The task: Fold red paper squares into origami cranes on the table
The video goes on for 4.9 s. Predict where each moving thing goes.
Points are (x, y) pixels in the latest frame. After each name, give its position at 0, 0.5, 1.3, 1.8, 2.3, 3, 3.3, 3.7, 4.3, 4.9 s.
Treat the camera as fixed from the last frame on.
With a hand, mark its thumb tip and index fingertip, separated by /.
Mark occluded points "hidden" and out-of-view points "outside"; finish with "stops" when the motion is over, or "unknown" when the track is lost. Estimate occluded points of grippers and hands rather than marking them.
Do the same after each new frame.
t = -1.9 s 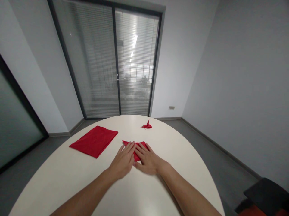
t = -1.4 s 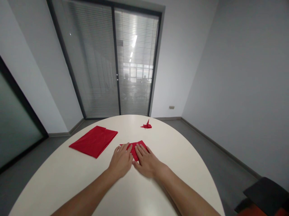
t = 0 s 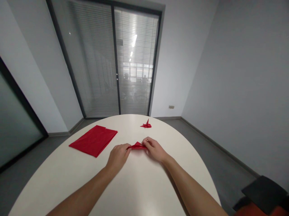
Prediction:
left hand: (129, 148)/(131, 149) (129, 145)/(130, 144) (134, 152)/(137, 146) (134, 155)/(139, 147) (132, 154)/(135, 144) (131, 154)/(135, 147) (132, 154)/(134, 154) (132, 154)/(134, 154) (131, 151)/(134, 153) (130, 152)/(134, 151)
right hand: (144, 140)/(143, 145) (142, 143)/(142, 145) (143, 143)/(145, 150) (136, 154)/(135, 143) (140, 151)/(142, 140) (137, 156)/(135, 149) (137, 155)/(136, 152) (137, 153)/(136, 154) (141, 151)/(138, 151) (142, 150)/(136, 150)

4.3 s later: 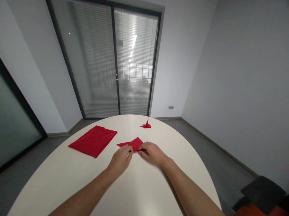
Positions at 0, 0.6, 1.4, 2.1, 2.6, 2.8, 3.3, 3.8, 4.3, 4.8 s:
left hand: (131, 151)/(133, 154) (129, 152)/(134, 151) (133, 153)/(137, 150) (134, 156)/(139, 152) (134, 156)/(138, 150) (133, 154)/(136, 148) (132, 155)/(136, 146) (133, 157)/(136, 146) (133, 157)/(137, 147) (133, 157)/(140, 150)
right hand: (141, 151)/(138, 152) (142, 150)/(136, 151) (142, 149)/(139, 144) (143, 147)/(143, 139) (142, 148)/(139, 142) (139, 150)/(134, 147) (134, 161)/(133, 145) (134, 167)/(140, 150) (133, 165)/(137, 149) (141, 152)/(136, 147)

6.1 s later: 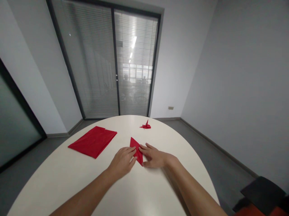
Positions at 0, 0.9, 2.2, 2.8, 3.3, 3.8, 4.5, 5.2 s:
left hand: (135, 156)/(138, 151) (135, 156)/(136, 145) (131, 150)/(133, 150) (129, 150)/(132, 147) (128, 149)/(129, 145) (128, 148)/(128, 145) (132, 148)/(134, 151) (133, 152)/(133, 149)
right hand: (143, 166)/(138, 149) (144, 155)/(138, 148) (144, 149)/(144, 146) (141, 148)/(142, 147) (140, 148)/(142, 148) (140, 146)/(142, 147) (142, 140)/(140, 142) (142, 138)/(140, 138)

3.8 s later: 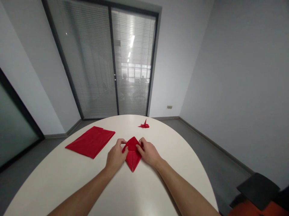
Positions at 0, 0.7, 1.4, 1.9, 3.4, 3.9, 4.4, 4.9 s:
partly folded red paper: (133, 154) (137, 153) (139, 155) (138, 157) (135, 157) (131, 149) (131, 149) (133, 149)
left hand: (126, 147)/(125, 144) (130, 147)/(132, 150) (131, 151)/(131, 148) (132, 150)/(131, 152) (130, 153)/(135, 147) (129, 152)/(129, 145) (125, 151)/(123, 143) (131, 154)/(132, 145)
right hand: (138, 145)/(139, 146) (139, 139)/(138, 141) (139, 137)/(138, 138) (137, 140)/(135, 142) (139, 152)/(133, 150) (132, 154)/(131, 144) (132, 157)/(133, 146) (135, 154)/(135, 144)

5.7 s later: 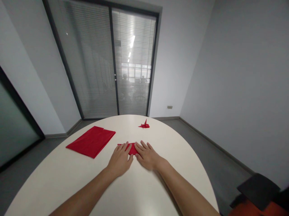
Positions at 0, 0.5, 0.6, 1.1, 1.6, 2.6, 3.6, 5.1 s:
left hand: (131, 154)/(131, 145) (130, 152)/(131, 146) (130, 151)/(131, 146) (128, 150)/(130, 147) (132, 156)/(136, 147) (131, 157)/(134, 146) (132, 155)/(134, 148) (133, 161)/(138, 150)
right hand: (136, 154)/(134, 144) (139, 152)/(136, 143) (140, 152)/(136, 143) (142, 148)/(137, 146) (142, 149)/(136, 149) (142, 153)/(146, 140) (142, 155)/(138, 157) (140, 152)/(137, 148)

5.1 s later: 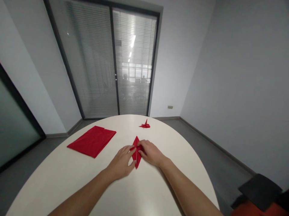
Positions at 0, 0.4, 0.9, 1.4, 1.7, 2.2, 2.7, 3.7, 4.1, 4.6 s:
left hand: (134, 161)/(138, 150) (133, 161)/(141, 151) (134, 162)/(141, 157) unknown

